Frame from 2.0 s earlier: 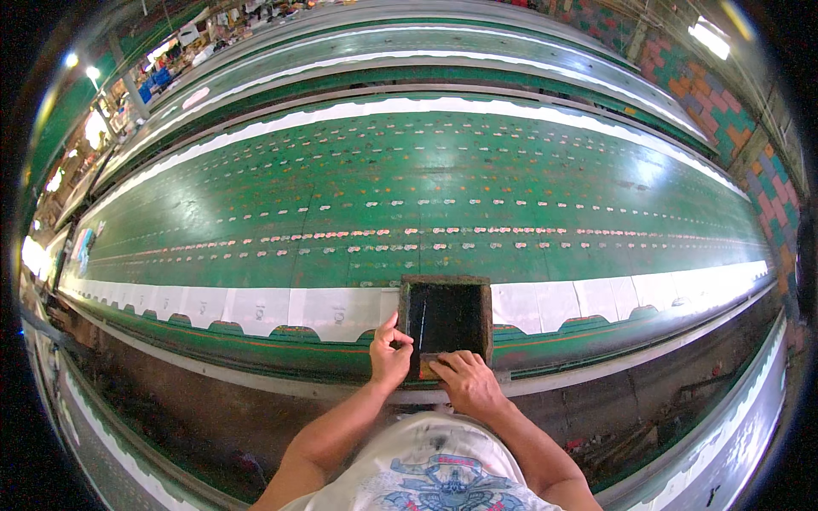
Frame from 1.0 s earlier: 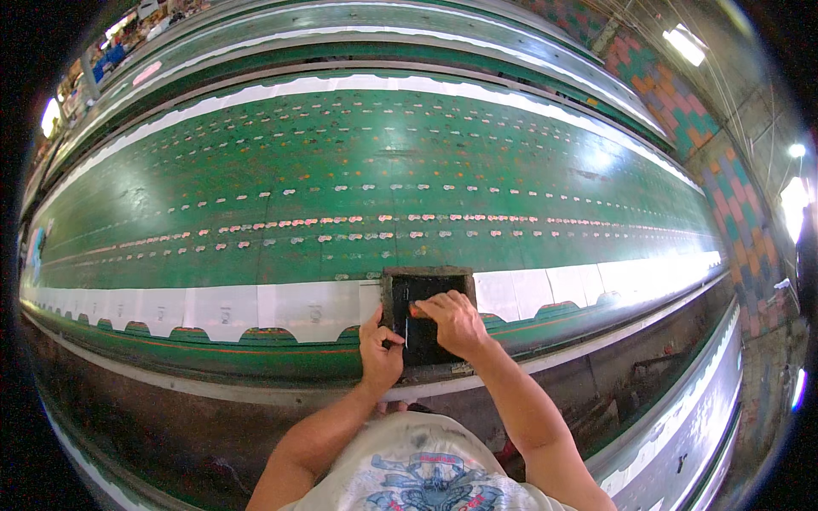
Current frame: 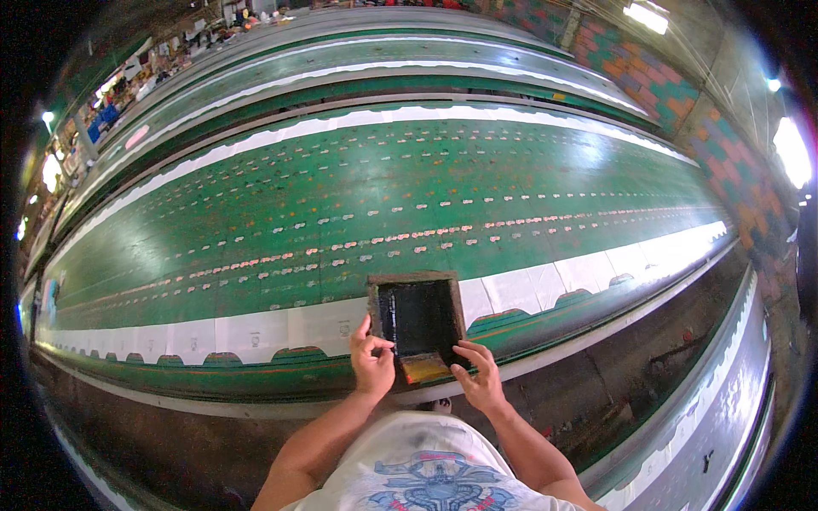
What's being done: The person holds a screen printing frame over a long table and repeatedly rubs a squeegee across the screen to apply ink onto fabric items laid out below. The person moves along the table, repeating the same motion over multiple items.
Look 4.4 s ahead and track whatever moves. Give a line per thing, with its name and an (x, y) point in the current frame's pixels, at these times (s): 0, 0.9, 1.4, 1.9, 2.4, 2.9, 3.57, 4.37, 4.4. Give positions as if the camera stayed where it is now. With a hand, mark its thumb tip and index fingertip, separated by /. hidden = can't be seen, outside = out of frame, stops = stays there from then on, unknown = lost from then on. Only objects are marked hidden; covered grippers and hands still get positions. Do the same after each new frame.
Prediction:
wooden screen printing frame: (417, 327) (444, 325) (448, 323) (448, 328) (445, 328) (510, 309) (529, 306) (535, 305) (535, 304)
small orange squeegee: (424, 368) (450, 361) (441, 291) (450, 348) (450, 362) (515, 346) (544, 334) (537, 280) (537, 284)
left hand: (385, 348)/(388, 348) (412, 348)/(410, 346) (419, 349)/(417, 348) (418, 348)/(417, 336) (411, 350)/(416, 335) (477, 336)/(485, 328) (502, 329)/(505, 323) (512, 330)/(515, 327) (512, 329)/(515, 326)
right hand: (453, 368)/(456, 348) (459, 374)/(444, 358) (450, 295)/(435, 289) (460, 354)/(438, 342) (458, 373)/(441, 358) (523, 359)/(508, 343) (555, 351)/(544, 331) (546, 285)/(532, 277) (547, 289)/(532, 282)

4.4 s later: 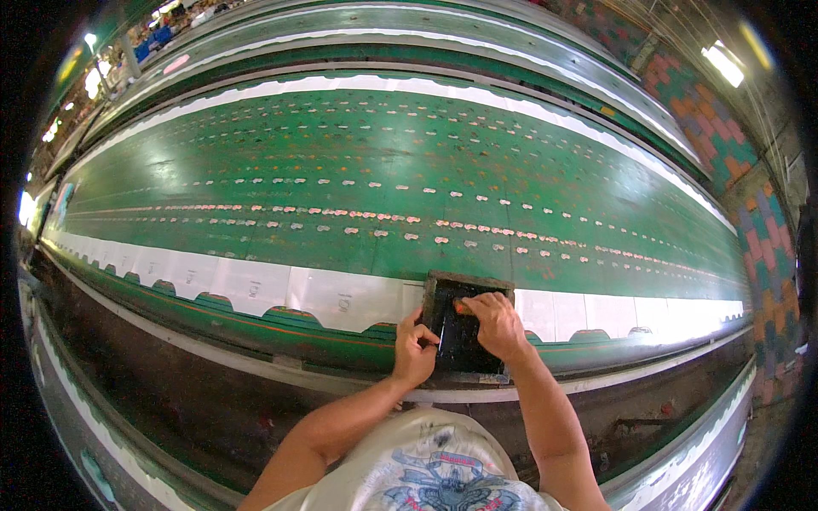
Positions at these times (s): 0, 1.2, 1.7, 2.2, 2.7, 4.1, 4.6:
wooden screen printing frame: (468, 328) (540, 329) (543, 331) (550, 330) (549, 331) (613, 328) (605, 327)
small orange squeegee: (473, 307) (539, 367) (557, 366) (559, 320) (555, 347) (617, 358) (618, 357)
left hand: (431, 346)/(433, 344) (500, 344)/(505, 343) (509, 347)/(513, 344) (516, 346)/(522, 345) (519, 347)/(523, 346) (580, 342)/(585, 340) (581, 343)/(585, 340)
right hand: (483, 316)/(467, 303) (544, 383)/(538, 363) (564, 375)/(558, 361) (567, 323)/(554, 314) (561, 355)/(550, 340) (626, 368)/(629, 355) (623, 361)/(618, 351)

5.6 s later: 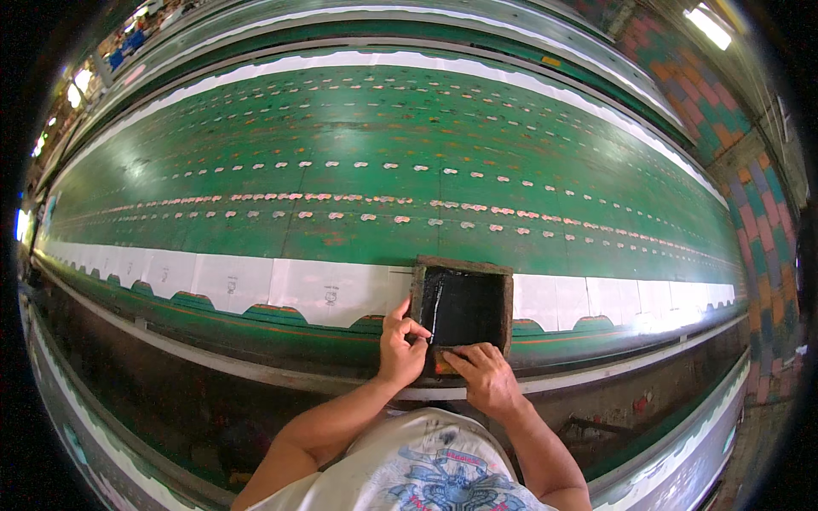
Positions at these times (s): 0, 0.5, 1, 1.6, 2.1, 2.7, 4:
wooden screen printing frame: (461, 318) (477, 317) (551, 317) (548, 314) (550, 316) (549, 318) (605, 313)
small orange squeegee: (454, 362) (469, 363) (547, 356) (559, 354) (558, 281) (558, 352) (622, 346)
left hand: (419, 337)/(423, 336) (429, 335)/(434, 335) (508, 333)/(514, 329) (512, 334)/(517, 332) (516, 337)/(522, 336) (515, 337)/(519, 337) (580, 330)/(583, 331)
right hand: (468, 375)/(449, 352) (508, 365)/(514, 347) (578, 359)/(582, 345) (568, 362)/(558, 348) (566, 287)/(557, 277) (567, 363)/(554, 345) (626, 356)/(624, 343)

